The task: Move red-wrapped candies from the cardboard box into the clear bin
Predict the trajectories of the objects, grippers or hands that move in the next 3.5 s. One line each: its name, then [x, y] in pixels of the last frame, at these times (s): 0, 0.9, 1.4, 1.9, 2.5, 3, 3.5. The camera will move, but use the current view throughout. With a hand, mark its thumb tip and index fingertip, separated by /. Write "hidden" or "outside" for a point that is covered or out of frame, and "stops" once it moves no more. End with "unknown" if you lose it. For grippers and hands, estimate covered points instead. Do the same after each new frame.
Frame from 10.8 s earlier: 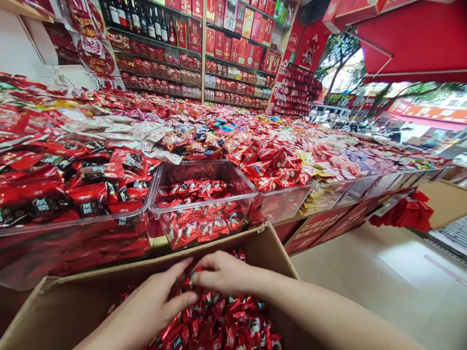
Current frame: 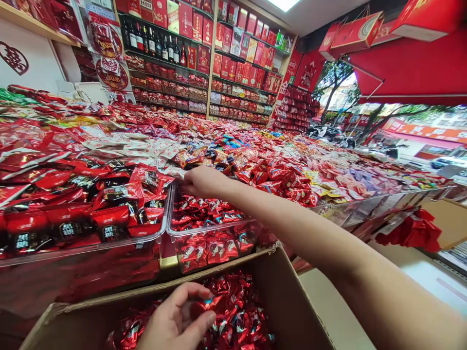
red-wrapped candy with blue patch: [209, 305] [208, 294] [211, 185] hidden hidden hidden hidden
red-wrapped candy with blue patch: hidden hidden hidden hidden hidden [212, 323] [220, 314]
left hand: [211, 302]/[204, 293] [213, 297]/[198, 262] outside/[224, 342] outside outside [219, 306]/[214, 303] [219, 302]/[219, 296]
right hand: [189, 189]/[188, 190] [230, 290]/[227, 281] [217, 197]/[221, 198] [186, 205]/[189, 200] [229, 326]/[228, 327] outside/[219, 330] [228, 318]/[223, 318]

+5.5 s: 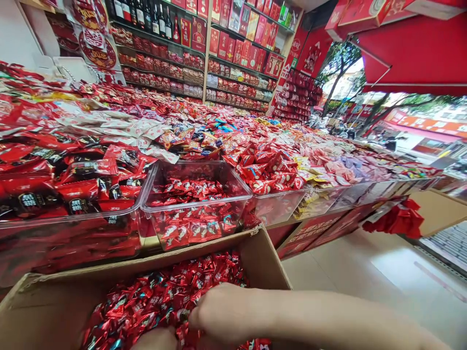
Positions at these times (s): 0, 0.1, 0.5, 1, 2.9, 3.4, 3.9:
right hand: outside/[203, 337] outside/[195, 325] [203, 286]/[198, 268] [201, 281]/[206, 275] [204, 220]/[210, 216] [190, 334]/[192, 330] [212, 322]/[209, 316]

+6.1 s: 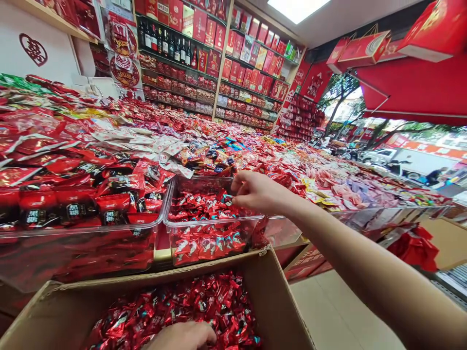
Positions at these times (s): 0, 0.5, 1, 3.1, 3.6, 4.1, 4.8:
right hand: [237, 205]/[232, 200] [224, 237]/[231, 234] [214, 245]/[198, 241] [187, 254]/[182, 251] [195, 261]/[190, 260] [183, 214]/[182, 217] [220, 342]/[220, 330]

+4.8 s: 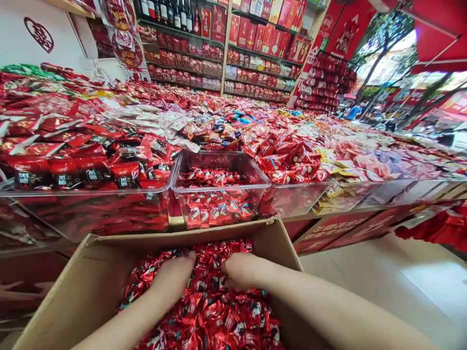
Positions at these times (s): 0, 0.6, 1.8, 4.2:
red-wrapped candy with white print: hidden [212, 261] [214, 243] hidden
left hand: [193, 271]/[193, 265] [209, 254]/[207, 253] [206, 239]/[209, 241] unknown
right hand: [228, 289]/[229, 281] [208, 286]/[215, 275] [221, 240]/[224, 240] [213, 270]/[210, 274]

